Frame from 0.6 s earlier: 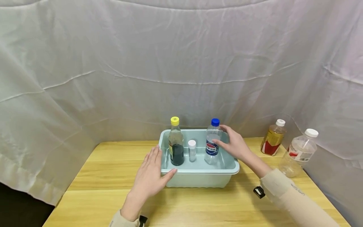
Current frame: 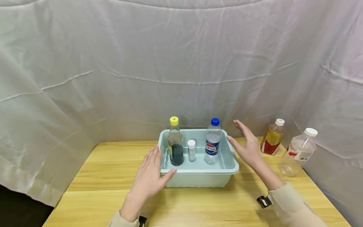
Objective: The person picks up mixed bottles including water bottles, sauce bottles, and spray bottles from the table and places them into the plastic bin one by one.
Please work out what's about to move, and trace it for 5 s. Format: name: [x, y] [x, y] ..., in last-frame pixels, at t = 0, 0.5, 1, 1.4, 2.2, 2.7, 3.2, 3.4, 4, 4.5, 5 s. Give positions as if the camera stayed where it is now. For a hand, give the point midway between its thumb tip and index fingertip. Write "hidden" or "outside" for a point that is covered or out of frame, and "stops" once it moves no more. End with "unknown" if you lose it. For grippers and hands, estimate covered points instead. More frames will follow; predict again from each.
clear water bottle with white cap and red-white label: [298, 153] [298, 153] [298, 153] [298, 153] [299, 152] [298, 153] [296, 148] [293, 146] [285, 138] [272, 130] [248, 132]
right hand: [233, 129] [261, 131] [301, 137] [308, 142] [306, 144] [307, 145] [306, 144] [304, 143] [297, 138] [285, 131] [261, 131]

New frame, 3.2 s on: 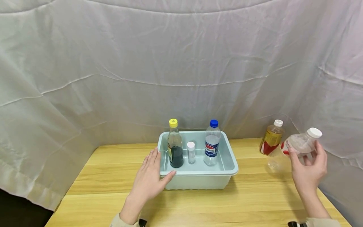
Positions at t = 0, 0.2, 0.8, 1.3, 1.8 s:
clear water bottle with white cap and red-white label: [294, 149] [291, 146] [283, 138] [270, 131] [245, 133]
right hand: [304, 145] [302, 143] [295, 138] [283, 132] [259, 132]

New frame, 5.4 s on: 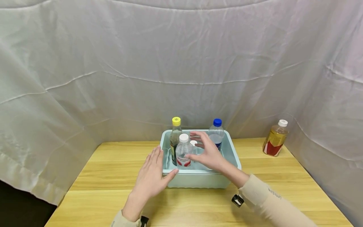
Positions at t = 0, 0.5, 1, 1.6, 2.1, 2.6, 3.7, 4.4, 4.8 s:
right hand: [189, 144] [196, 142] [211, 143] [238, 142] [265, 138] [285, 136] [285, 133] [282, 133] [282, 133]

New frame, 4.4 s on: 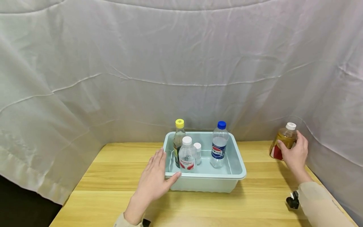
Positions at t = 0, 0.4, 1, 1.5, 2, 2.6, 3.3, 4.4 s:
tea bottle with gold and red label: [283, 142] [283, 142] [283, 143] [285, 141] [286, 139] [282, 135] [271, 136] [231, 150]
right hand: [290, 136] [290, 136] [291, 137] [293, 135] [295, 135] [293, 132] [282, 133] [243, 147]

